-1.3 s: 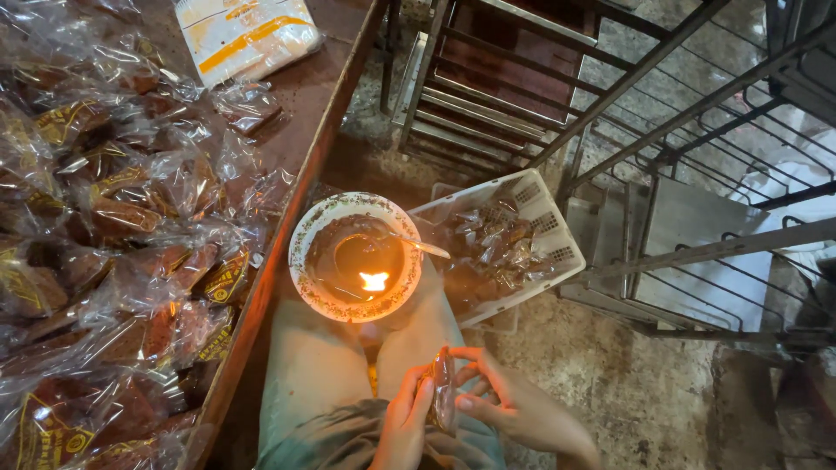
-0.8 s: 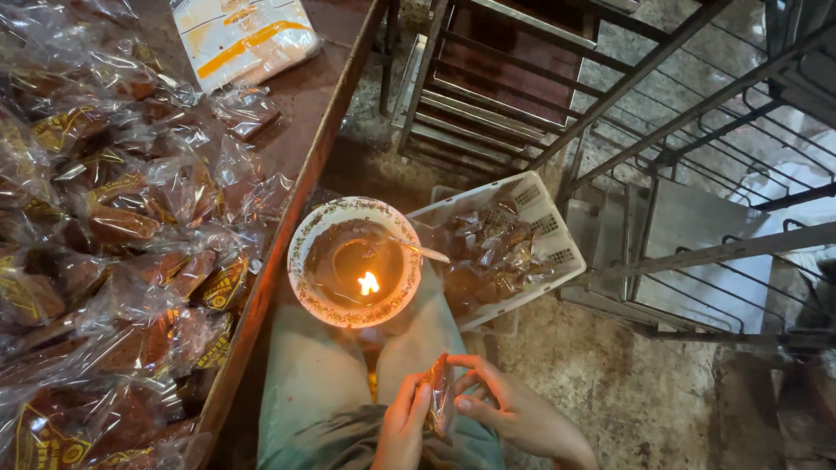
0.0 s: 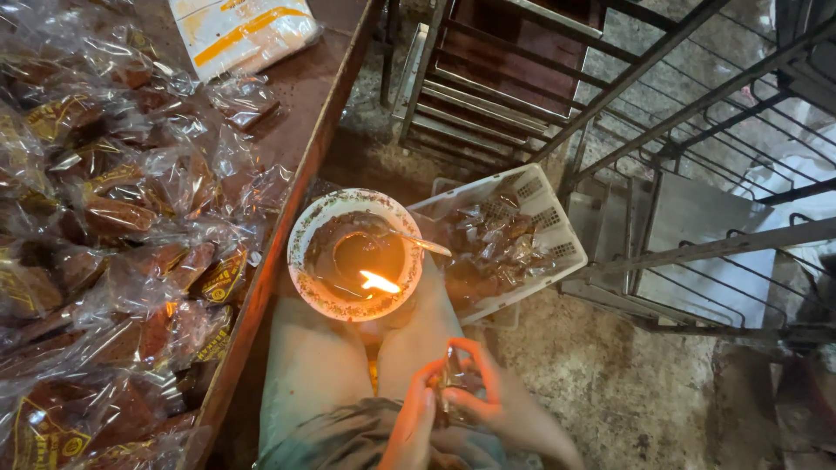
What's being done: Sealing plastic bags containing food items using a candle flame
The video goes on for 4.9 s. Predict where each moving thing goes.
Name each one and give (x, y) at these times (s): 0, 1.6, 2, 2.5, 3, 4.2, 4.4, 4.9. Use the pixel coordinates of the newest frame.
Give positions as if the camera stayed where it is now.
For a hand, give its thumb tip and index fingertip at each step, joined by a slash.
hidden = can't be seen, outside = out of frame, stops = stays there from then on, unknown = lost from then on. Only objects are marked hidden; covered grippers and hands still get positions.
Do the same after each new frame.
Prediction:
clear bag of brown food with yellow label: (451, 388) (403, 420) (402, 421) (394, 424) (406, 397) (407, 385) (396, 389) (380, 386)
left hand: (429, 394)/(444, 366) (413, 435)/(414, 428) (401, 427)/(404, 426) (370, 418)/(368, 400) (407, 431)/(405, 388) (387, 397)/(388, 373) (365, 387)/(365, 377) (344, 368)/(344, 372)
right hand: (453, 398)/(451, 348) (404, 417)/(382, 388) (417, 443)/(401, 414) (419, 429)/(431, 425) (459, 368)/(446, 373) (453, 353)/(458, 319) (461, 345)/(470, 317) (420, 385)/(415, 403)

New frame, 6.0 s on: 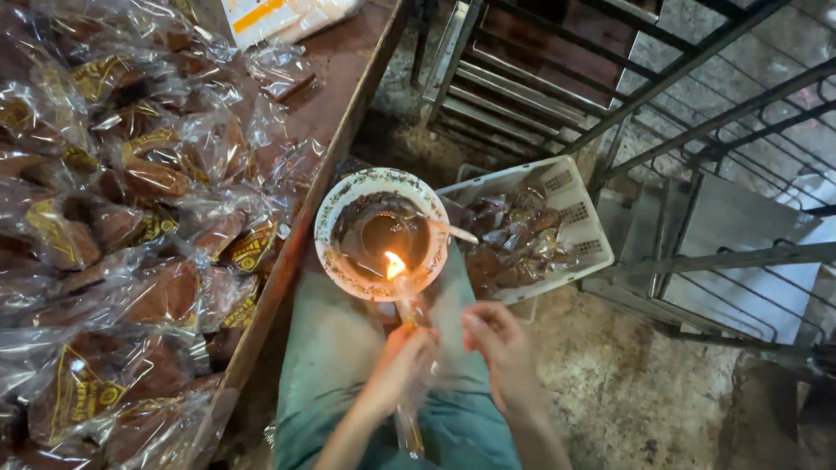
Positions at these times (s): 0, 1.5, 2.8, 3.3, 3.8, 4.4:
clear bag of brown food with yellow label: (413, 326) (419, 346) (387, 320) (508, 247) hidden hidden
clear bag of brown food with yellow label: (162, 295) (162, 295) (162, 295) (184, 291) (336, 336) (397, 343)
left hand: (429, 337)/(435, 343) (399, 347)/(411, 332) (370, 316)/(377, 314) (213, 290)/(176, 273) (326, 359)/(322, 319) (398, 369)/(387, 335)
right hand: (470, 323)/(468, 306) (494, 338)/(474, 307) (403, 324)/(398, 321) (522, 275)/(498, 278) (384, 355)/(382, 306) (438, 342)/(430, 332)

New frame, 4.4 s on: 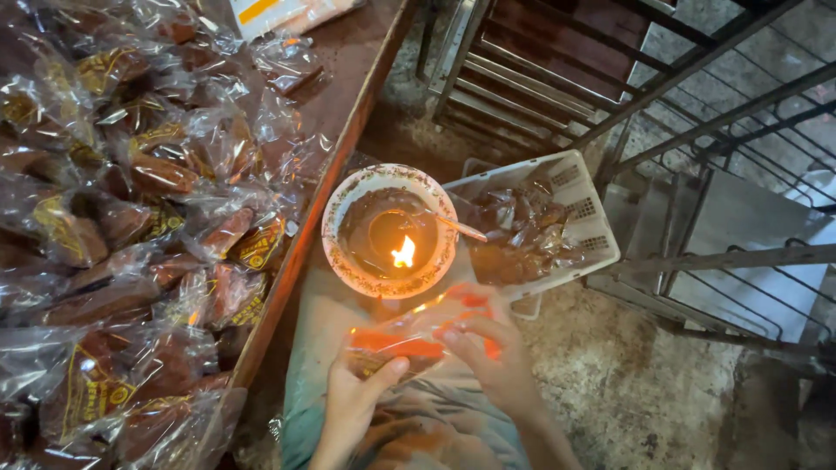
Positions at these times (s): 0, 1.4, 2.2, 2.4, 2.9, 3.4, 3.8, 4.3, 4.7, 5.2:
clear bag of brown food with yellow label: (402, 345) (407, 365) (408, 307) (419, 336) (430, 341) hidden hidden hidden hidden hidden
clear bag of brown food with yellow label: (167, 363) (167, 363) (167, 363) (167, 363) (167, 363) (165, 344) (125, 293) (363, 346) (394, 340) (374, 357)
left hand: (401, 369)/(390, 335) (392, 363)/(377, 362) (416, 311)/(423, 316) (435, 354)/(438, 324) (415, 360)/(438, 310) (197, 300)/(180, 295) (76, 314)/(95, 315) (320, 346)/(339, 306) (373, 354)/(370, 319) (345, 332)/(339, 339)
right hand: (443, 343)/(435, 332) (442, 352)/(436, 353) (469, 321)/(464, 313) (437, 332)/(430, 322) (427, 358)/(430, 317) (474, 310)/(499, 270) (440, 336)/(441, 301) (389, 365)/(388, 337) (441, 326)/(464, 282) (416, 356)/(413, 362)

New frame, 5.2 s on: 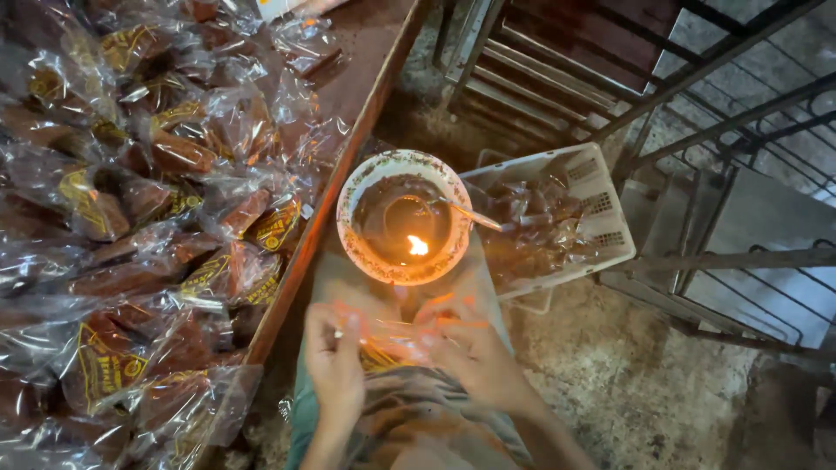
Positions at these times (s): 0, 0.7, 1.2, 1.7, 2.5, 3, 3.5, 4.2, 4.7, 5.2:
clear bag of brown food with yellow label: (385, 343) (422, 291) (417, 314) hidden hidden hidden hidden hidden hidden hidden
clear bag of brown food with yellow label: (108, 360) (108, 360) (108, 360) (108, 360) (284, 352) (386, 332) (382, 351) (421, 301) (437, 343) (524, 248)
left hand: (357, 318)/(351, 324) (437, 316)/(440, 307) (433, 333)/(423, 302) (304, 308)/(294, 282) (221, 341)/(238, 318) (360, 323)/(358, 312) (343, 310)/(337, 323) (428, 304)/(433, 310) (435, 342)/(435, 303) (234, 305)/(191, 299)
right hand: (427, 345)/(424, 351) (499, 304)/(493, 286) (441, 323)/(437, 318) (502, 291)/(537, 261) (352, 314)/(330, 298) (451, 302)/(461, 270) (427, 348)/(416, 353) (482, 313)/(475, 303) (442, 331)/(443, 318) (507, 290)/(554, 252)

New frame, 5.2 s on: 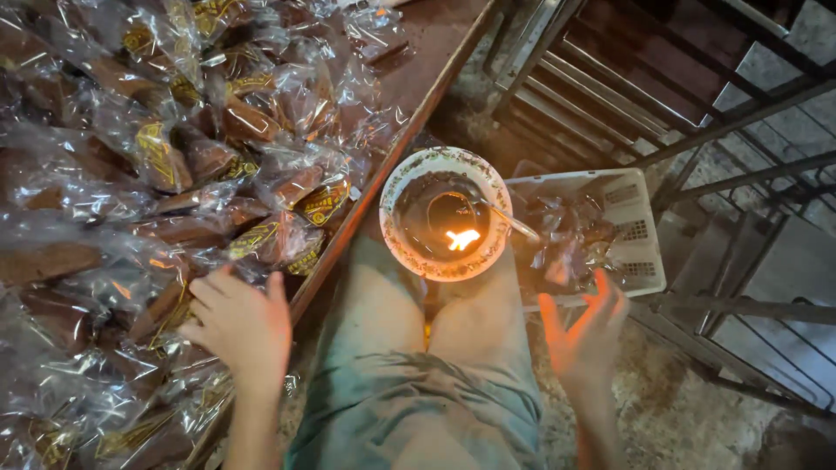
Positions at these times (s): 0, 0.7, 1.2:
clear bag of brown food with yellow label: (225, 287) (416, 305) (421, 326)
left hand: (276, 280)/(239, 268) (389, 336)/(369, 298) (397, 316)/(390, 309)
right hand: (541, 304)/(595, 273) (409, 340)/(420, 293) (450, 335)/(457, 287)

